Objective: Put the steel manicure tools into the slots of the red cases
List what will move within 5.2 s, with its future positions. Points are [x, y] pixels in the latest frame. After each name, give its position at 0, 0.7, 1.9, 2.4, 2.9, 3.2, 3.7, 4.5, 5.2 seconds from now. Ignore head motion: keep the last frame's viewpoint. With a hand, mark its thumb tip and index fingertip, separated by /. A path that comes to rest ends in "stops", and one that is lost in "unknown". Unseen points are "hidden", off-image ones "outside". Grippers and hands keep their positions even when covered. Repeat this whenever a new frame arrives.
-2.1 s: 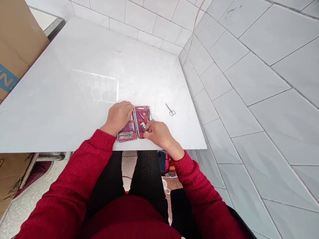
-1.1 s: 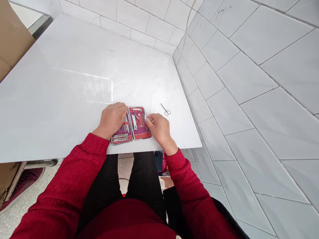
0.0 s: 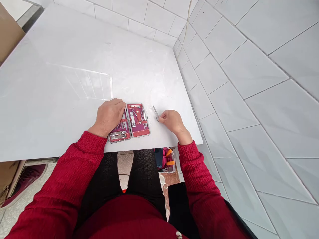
small steel scissors: [157, 114] [143, 134] [141, 133] [140, 128] [138, 126] [146, 125] stops
left hand: [123, 107]/[125, 111] [124, 107]/[125, 111] [124, 108]/[126, 112] [124, 108]/[126, 112] [125, 107]/[126, 111] [116, 108]/[118, 108] [110, 134]/[110, 126] [122, 134]/[117, 125] [121, 135]/[118, 125]
right hand: [159, 119]/[160, 122] [149, 139]/[149, 144] [144, 139]/[146, 140] [139, 133]/[143, 135] [142, 127]/[142, 132] [152, 126]/[152, 124] [153, 130]/[146, 124] [159, 132]/[151, 123] [159, 130]/[152, 122]

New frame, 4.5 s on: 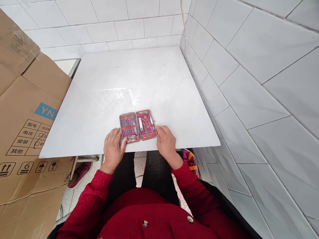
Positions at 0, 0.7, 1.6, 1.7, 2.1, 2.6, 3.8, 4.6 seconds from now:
left hand: [126, 138]/[123, 131] [125, 139]/[124, 131] [124, 141]/[122, 132] [124, 141]/[123, 133] [124, 142]/[125, 135] [123, 144]/[125, 139] stops
right hand: [161, 135]/[153, 126] [160, 133]/[154, 126] [155, 131]/[153, 127] [151, 131]/[149, 127] [136, 128]/[137, 132] [126, 123]/[130, 124] [125, 123]/[124, 127] [125, 119]/[124, 122]

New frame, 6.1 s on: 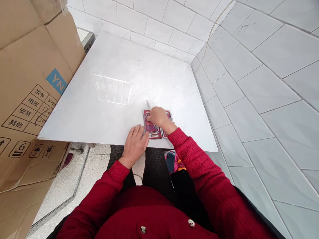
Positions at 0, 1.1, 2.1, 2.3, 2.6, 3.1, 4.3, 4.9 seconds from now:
thin steel manicure tool: [149, 119] [147, 105] [146, 103] stops
flat steel manicure tool: hidden hidden [149, 122] [149, 122] [150, 123] [149, 114] [149, 103] [149, 103]
thin steel manicure tool: hidden hidden hidden hidden hidden hidden [149, 121] [150, 112]
right hand: [149, 117]/[151, 118] [147, 105]/[149, 107] [148, 119]/[148, 123] [148, 119]/[148, 122] [148, 118]/[149, 120] [150, 109]/[150, 111] [149, 119]/[147, 121] [150, 109]/[149, 113]

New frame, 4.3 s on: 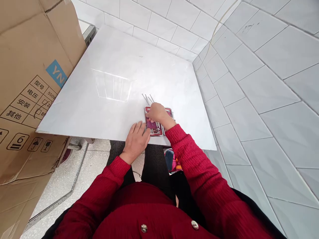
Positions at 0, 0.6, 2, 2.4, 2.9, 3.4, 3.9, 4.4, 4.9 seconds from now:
pair of large steel nail clippers: [156, 131] [156, 131] [156, 131] [156, 131] [156, 131] [154, 131] [156, 131] [156, 131] [165, 130]
thin steel manicure tool: [150, 118] [152, 108] hidden hidden hidden hidden hidden hidden hidden
thin steel manicure pick: hidden hidden [150, 117] [150, 112] [151, 98] [162, 98] stops
right hand: [150, 116]/[148, 118] [151, 106]/[150, 109] [148, 117]/[146, 116] [149, 110]/[150, 114] [153, 100]/[152, 103] [157, 134]/[156, 128] [161, 133]/[161, 130] [159, 133]/[158, 129] [168, 133]/[169, 131]

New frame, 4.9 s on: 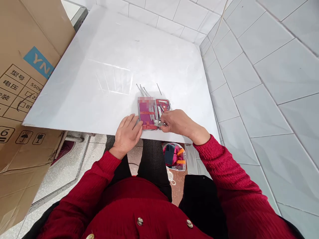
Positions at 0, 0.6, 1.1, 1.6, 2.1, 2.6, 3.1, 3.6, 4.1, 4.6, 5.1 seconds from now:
pair of large steel nail clippers: [159, 123] [116, 110] stops
thin steel manicure tool: hidden hidden [150, 107] [149, 107] [148, 107] [149, 105] [144, 90] [146, 92] [146, 92] [146, 92] hidden
right hand: [163, 126]/[164, 125] [118, 112]/[121, 111] [152, 106]/[153, 111] [150, 107]/[150, 109] [147, 108]/[150, 109] [149, 108]/[149, 109] [146, 90]/[145, 94] [150, 107]/[152, 111] [148, 108]/[150, 110] [149, 110]/[148, 115] [147, 105]/[147, 109]

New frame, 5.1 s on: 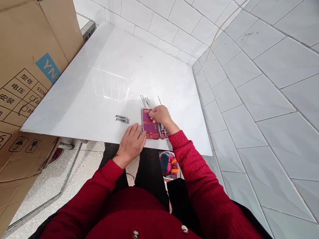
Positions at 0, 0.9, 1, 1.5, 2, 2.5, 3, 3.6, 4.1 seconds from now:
thin steel manicure tool: [151, 116] [149, 103] [150, 103] hidden hidden hidden hidden hidden hidden
short steel manicure tool: hidden hidden hidden hidden [162, 111] [162, 111] [162, 112] [156, 113] [150, 111]
left hand: [143, 138]/[148, 131] [144, 137]/[146, 132] [144, 137]/[146, 132] [143, 137]/[145, 132] [148, 129]/[151, 127] [156, 119]/[157, 118] [154, 114]/[153, 114] [147, 140]/[147, 135] [147, 138]/[148, 134]
right hand: [150, 115]/[151, 119] [151, 105]/[152, 109] [151, 105]/[153, 110] [155, 117]/[153, 119] [160, 110]/[158, 111] [161, 111]/[157, 110] [161, 111]/[157, 110] [157, 115]/[156, 120] [154, 115]/[153, 115]

